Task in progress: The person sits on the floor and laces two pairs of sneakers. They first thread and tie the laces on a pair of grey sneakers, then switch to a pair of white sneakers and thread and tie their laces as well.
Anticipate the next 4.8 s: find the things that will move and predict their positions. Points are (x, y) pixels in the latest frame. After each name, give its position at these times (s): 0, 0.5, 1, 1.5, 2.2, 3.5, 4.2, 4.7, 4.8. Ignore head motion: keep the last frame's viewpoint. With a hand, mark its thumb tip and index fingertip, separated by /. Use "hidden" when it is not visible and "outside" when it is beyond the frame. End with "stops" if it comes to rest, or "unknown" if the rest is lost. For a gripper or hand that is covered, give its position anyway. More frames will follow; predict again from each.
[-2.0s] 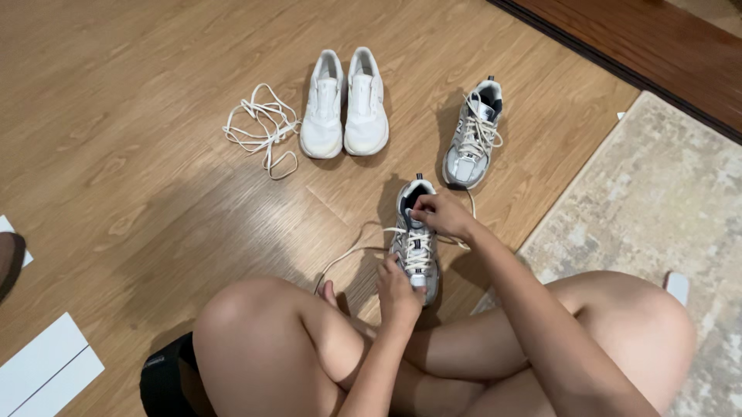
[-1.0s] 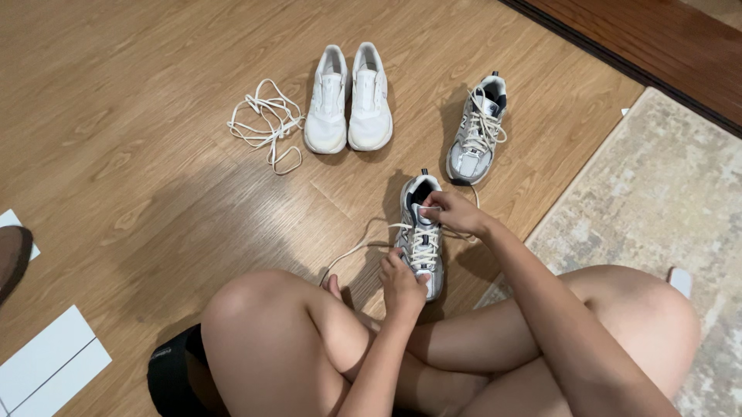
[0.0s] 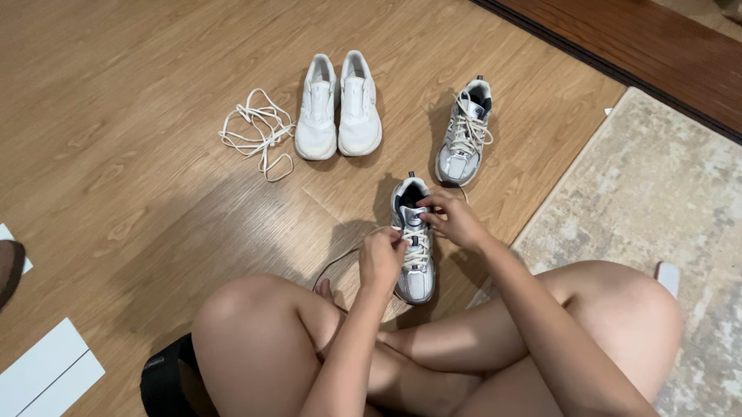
cream shoelace: (414, 241) (413, 243) (413, 242) (411, 242) (410, 242) (409, 243) (422, 210) (410, 243) (413, 243)
left hand: (405, 241)/(399, 234) (399, 242)/(395, 237) (389, 246)/(391, 233) (392, 224)/(400, 202) (417, 215)/(414, 209) (395, 217)/(379, 227) (445, 154)/(436, 167) (388, 244)/(383, 241) (398, 263)/(396, 254)
right hand: (423, 219)/(420, 207) (419, 220)/(420, 208) (419, 219)/(420, 207) (432, 227)/(441, 224) (431, 227)/(435, 223) (434, 225)/(440, 237) (436, 177)/(434, 162) (443, 214)/(442, 212) (433, 244)/(432, 239)

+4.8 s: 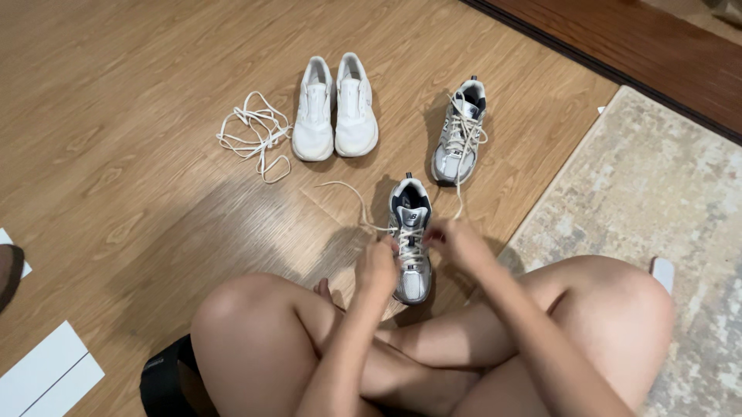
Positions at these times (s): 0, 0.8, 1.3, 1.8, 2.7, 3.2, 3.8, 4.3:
left hand: (396, 260)/(394, 250) (406, 256)/(392, 249) (397, 249)/(390, 245) (392, 244)/(389, 242) (403, 254)/(394, 250) (394, 249)/(386, 247) (400, 256)/(387, 254) (391, 253)/(382, 247)
right hand: (431, 240)/(429, 235) (413, 258)/(421, 251) (414, 253)/(419, 248) (414, 254)/(417, 250) (426, 247)/(428, 241) (417, 261)/(427, 250) (418, 249)/(427, 253) (424, 253)/(425, 247)

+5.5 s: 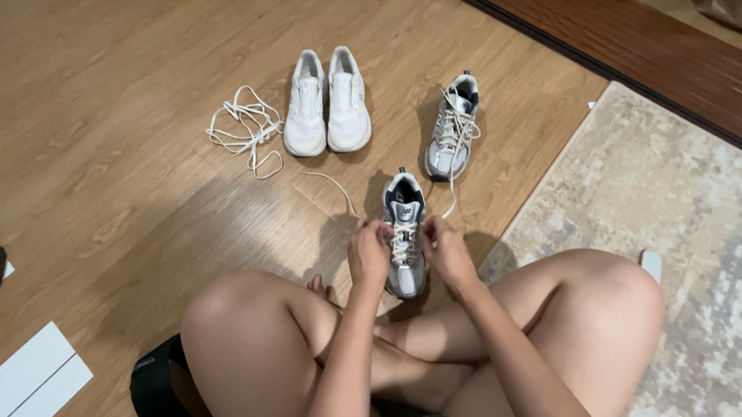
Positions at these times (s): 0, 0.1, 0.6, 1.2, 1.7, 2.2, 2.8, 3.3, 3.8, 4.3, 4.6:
left hand: (380, 234)/(388, 229) (384, 223)/(392, 211) (407, 210)/(403, 206) (410, 208)/(404, 204) (411, 209)/(407, 204) (411, 207)/(406, 206) (394, 217)/(382, 219) (384, 216)/(378, 216) (403, 197)/(398, 188) (392, 201)/(377, 203) (384, 204)/(376, 202)
right hand: (421, 234)/(424, 227) (426, 225)/(429, 212) (425, 221)/(422, 207) (419, 233)/(419, 224) (417, 231)/(418, 223) (426, 213)/(423, 207) (419, 214)/(413, 197) (417, 214)/(414, 198) (423, 219)/(426, 217) (429, 210)/(434, 209) (450, 194)/(449, 194)

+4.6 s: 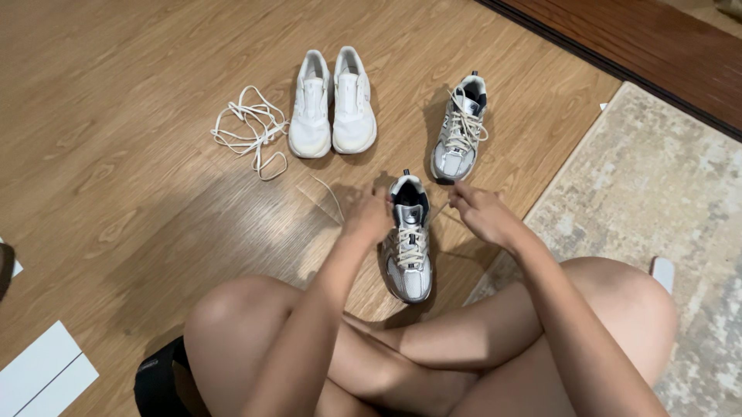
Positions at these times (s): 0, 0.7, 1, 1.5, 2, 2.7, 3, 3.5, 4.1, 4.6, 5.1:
cream shoelace: (409, 241) (419, 235) (425, 222) (427, 215) (423, 207) (408, 234) (406, 232) (410, 225) (405, 223) (406, 233) (399, 238)
left hand: (389, 209)/(381, 207) (412, 167)/(407, 174) (422, 153)/(433, 149) (413, 209)/(408, 206) (409, 188)/(416, 170) (322, 209)/(312, 190) (391, 211)/(380, 220) (395, 199)/(403, 203) (405, 217)/(388, 202) (412, 225)/(409, 218) (397, 214)/(395, 214)
right hand: (455, 200)/(455, 201) (450, 179)/(438, 179) (419, 191)/(411, 186) (414, 188)/(410, 183) (421, 192)/(415, 184) (480, 205)/(499, 206) (418, 231)/(427, 237) (419, 193)/(410, 200) (411, 215)/(408, 207) (418, 214)/(416, 207) (416, 231)/(408, 222)

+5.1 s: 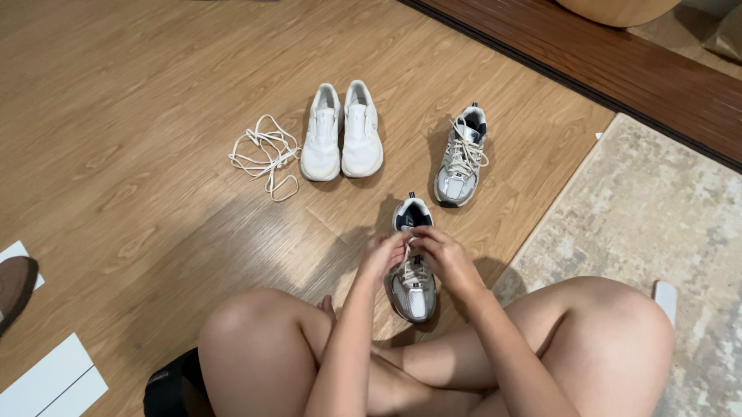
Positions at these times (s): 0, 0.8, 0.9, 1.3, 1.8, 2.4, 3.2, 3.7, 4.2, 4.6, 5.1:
grey sneaker: (413, 262) (413, 262) (413, 262) (412, 254) (410, 250) (374, 202) (395, 208) (401, 201) (420, 164) (400, 169) (440, 155)
grey sneaker: (461, 156) (461, 156) (461, 156) (461, 156) (460, 146) (457, 195) (454, 202) (458, 198) (464, 171) (446, 175) (468, 162)
cream shoelace: (410, 251) (412, 253) (410, 252) (423, 147) stops
left hand: (403, 236)/(401, 236) (373, 235)/(370, 238) (372, 233)/(368, 238) (393, 274)/(370, 275) (432, 291)/(392, 287) (404, 243)/(357, 230) (415, 269)/(371, 221) (418, 261)/(374, 221) (427, 217)/(387, 204) (412, 217)/(389, 208) (318, 175)/(309, 185)
right hand: (422, 253)/(414, 243) (454, 262)/(455, 259) (456, 261)/(456, 258) (466, 207)/(474, 203) (450, 181)/(461, 186) (454, 244)/(457, 236) (455, 248)/(464, 235) (462, 245)/(468, 236) (458, 210)/(470, 210) (440, 213)/(462, 214) (390, 191)/(407, 186)

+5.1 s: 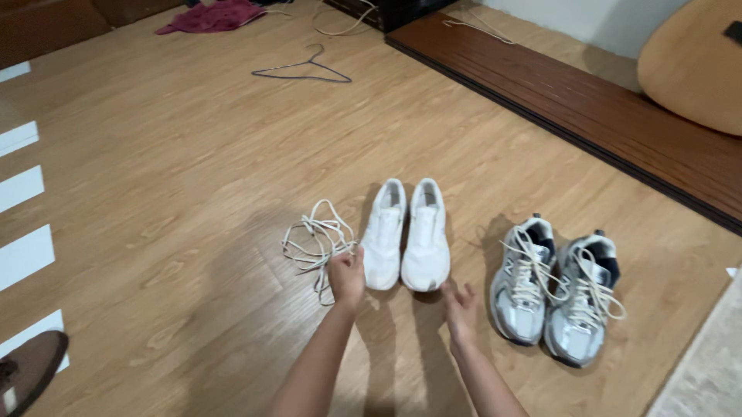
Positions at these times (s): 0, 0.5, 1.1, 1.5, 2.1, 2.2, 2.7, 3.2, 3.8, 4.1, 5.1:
white sneaker: (384, 235) (369, 215) hidden hidden outside (451, 410) (459, 374) (477, 401) stops
white sneaker: (425, 236) (410, 216) (531, 290) hidden (522, 407) (512, 398) (522, 382) (517, 384) (556, 408) stops
bunch of white shoelaces: (318, 243) (318, 243) (318, 243) (318, 243) (318, 243) (318, 243) (318, 243) (318, 243) (318, 243) (345, 270) (567, 320)
left hand: (364, 252)/(352, 260) (369, 263)/(362, 260) (403, 321)/(379, 304) (423, 355)/(399, 326) (404, 373)/(384, 370) (404, 389)/(387, 383) (415, 373)/(397, 362) (409, 373)/(381, 362) (338, 297)/(334, 267) (340, 298)/(331, 293) (348, 190)/(383, 199)
right hand: (447, 286)/(465, 280) (421, 266)/(427, 260) (477, 321)/(492, 305) (533, 366)/(540, 341) (477, 379)/(477, 370) (474, 387)/(474, 378) (487, 390)/(492, 379) (495, 398)/(520, 399) (461, 397)/(461, 377) (447, 387)/(447, 368) (634, 280)/(601, 296)

